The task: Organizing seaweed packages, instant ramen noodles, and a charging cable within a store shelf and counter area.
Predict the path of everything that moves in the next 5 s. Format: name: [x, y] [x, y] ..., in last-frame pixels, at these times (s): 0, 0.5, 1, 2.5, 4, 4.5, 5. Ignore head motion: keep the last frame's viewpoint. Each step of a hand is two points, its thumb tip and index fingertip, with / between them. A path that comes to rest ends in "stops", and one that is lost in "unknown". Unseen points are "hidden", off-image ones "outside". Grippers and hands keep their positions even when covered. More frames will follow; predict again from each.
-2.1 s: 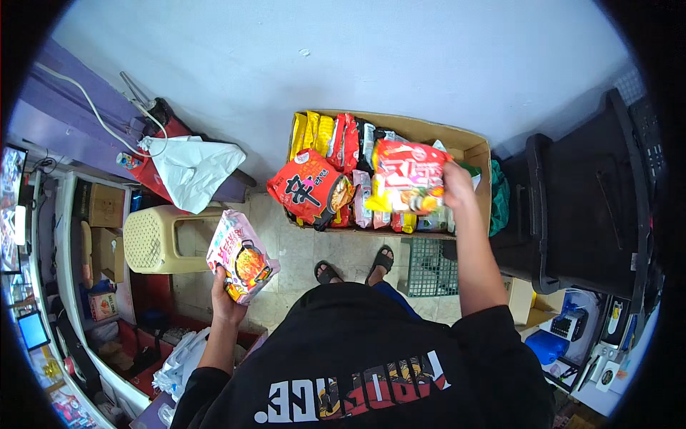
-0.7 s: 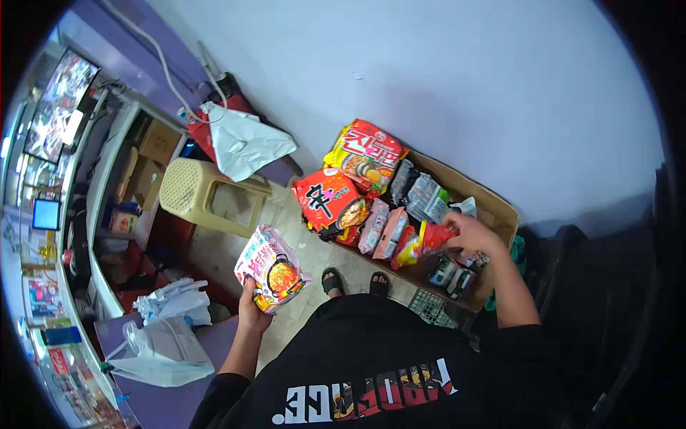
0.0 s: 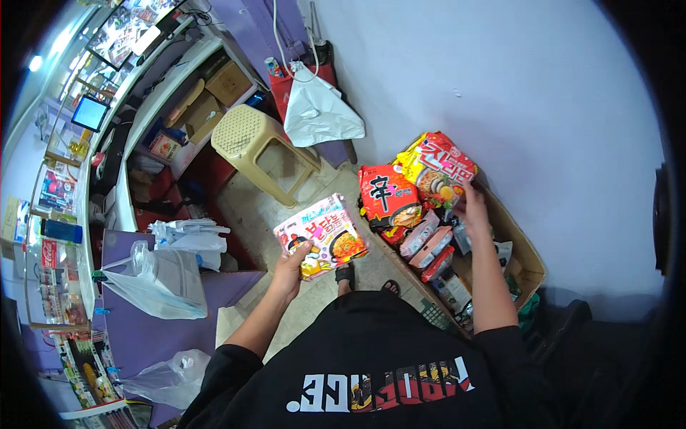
pink and white Buldak ramen pack: [320, 236] [293, 310] [266, 400] outside [82, 262] [80, 218] [86, 152]
red and yellow Jin ramen pack: [413, 159] [413, 159] [446, 149] [184, 403] [117, 254] [99, 199] [113, 162]
red and yellow Jin ramen pack: [441, 168] [441, 157] [458, 144] [178, 407] [110, 254] [94, 198] [109, 161]
left hand: [308, 243]/[308, 236] [294, 305]/[294, 302] [275, 389]/[273, 385] outside [88, 265]/[91, 263] [84, 223]/[87, 221] [88, 154]/[91, 149]
right hand: [463, 181]/[459, 189] [458, 153]/[446, 152] [479, 143]/[469, 139] [177, 410]/[169, 397] [112, 254]/[116, 241] [95, 199]/[98, 187] [110, 159]/[116, 153]

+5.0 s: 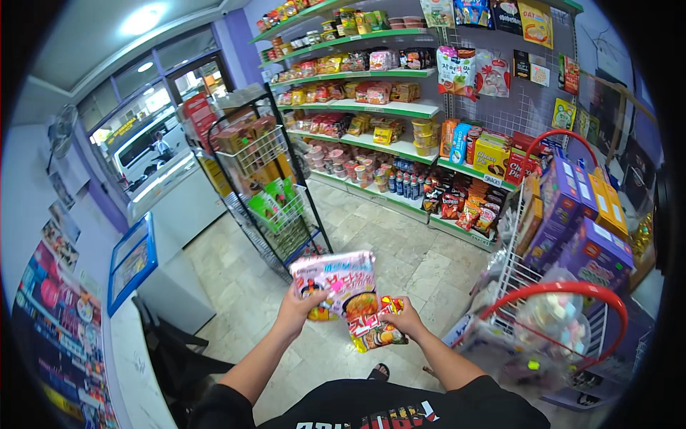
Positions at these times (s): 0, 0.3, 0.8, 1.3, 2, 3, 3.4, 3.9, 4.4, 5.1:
pink and white Buldak ramen pack: [334, 284] [348, 187] [391, 140] [418, 106] [436, 96] [439, 90] hidden hidden hidden hidden
red and yellow Jin ramen pack: [377, 326] [381, 270] [450, 304] [465, 248] [425, 211] [424, 209] [452, 179] [401, 285] [279, 386] hidden
red and yellow Jin ramen pack: [377, 323] [381, 267] [451, 302] [466, 247] [425, 211] [425, 209] [447, 178] [401, 285] [277, 387] hidden
left hand: [326, 293]/[317, 276] [340, 188]/[335, 183] [387, 138]/[382, 136] [413, 104]/[410, 102] [429, 90]/[422, 86] [436, 108]/[434, 102] [446, 163]/[474, 175] [432, 299]/[428, 301] outside/[273, 428] unknown
right hand: [380, 317]/[394, 301] [384, 264]/[401, 254] [449, 301]/[468, 295] [465, 248]/[481, 246] [423, 211]/[437, 216] [421, 207]/[438, 216] [443, 183]/[465, 198] [394, 282]/[392, 317] [267, 377]/[257, 392] unknown

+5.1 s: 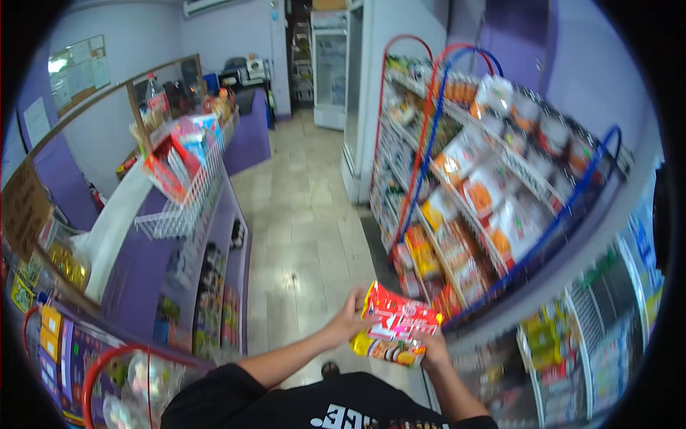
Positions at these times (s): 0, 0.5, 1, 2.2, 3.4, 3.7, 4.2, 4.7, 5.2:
red and yellow Jin ramen pack: [396, 326] [347, 144] [313, 91] [264, 70] [172, 104] [150, 119] [138, 135] [139, 127] [134, 123]
red and yellow Jin ramen pack: [397, 325] [350, 159] [317, 102] [267, 75] [172, 109] [150, 123] [140, 141] [143, 129] [139, 128]
light green seaweed pack: hidden hidden hidden hidden hidden hidden hidden [155, 162] [143, 152]
left hand: [377, 315]/[365, 289] [351, 192]/[341, 184] [319, 127]/[309, 124] [271, 86]/[266, 86] [192, 163]/[189, 173] [165, 152]/[161, 158] [147, 154]/[145, 155] [154, 166]/[151, 162] [144, 156]/[140, 154]
right hand: [412, 332]/[418, 311] [367, 191]/[366, 185] [331, 135]/[327, 132] [279, 87]/[277, 88] [176, 124]/[176, 122] [153, 136]/[154, 135] [148, 153]/[149, 153] [156, 134]/[158, 131] [152, 136]/[153, 135]

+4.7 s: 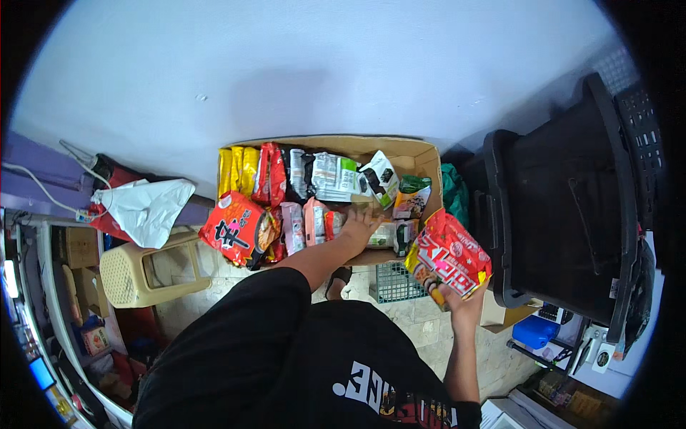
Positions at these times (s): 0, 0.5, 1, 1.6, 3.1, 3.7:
red and yellow Jin ramen pack: [446, 260] [458, 245] [379, 226] [330, 243] [283, 234] [283, 234]
red and yellow Jin ramen pack: [448, 258] [449, 245] [384, 224] [349, 236] [330, 232] [330, 232]
red Shin ramen pack: [240, 230] [240, 230] [240, 230] [243, 227] [266, 237] [300, 227]
light pink Buldak ramen pack: [293, 227] [293, 227] [293, 227] [293, 227] [313, 224] [305, 225]
peach-orange Buldak ramen pack: [314, 222] [314, 222] [314, 222] [314, 222] hidden [339, 222]
white and green seaweed pack: [379, 177] [366, 153] [372, 165] stops
light green seaweed pack: [381, 235] [408, 179] [396, 195] stops
left hand: [367, 233]/[384, 211] [388, 192]/[402, 162] [323, 162]/[318, 144] [232, 238]/[207, 218] [270, 249]/[257, 230] [314, 248]/[290, 228]
right hand: [441, 286]/[474, 263] [430, 274]/[459, 246] [362, 235]/[386, 212] [345, 239]/[368, 206] [312, 231]/[327, 197] [316, 233]/[329, 194]

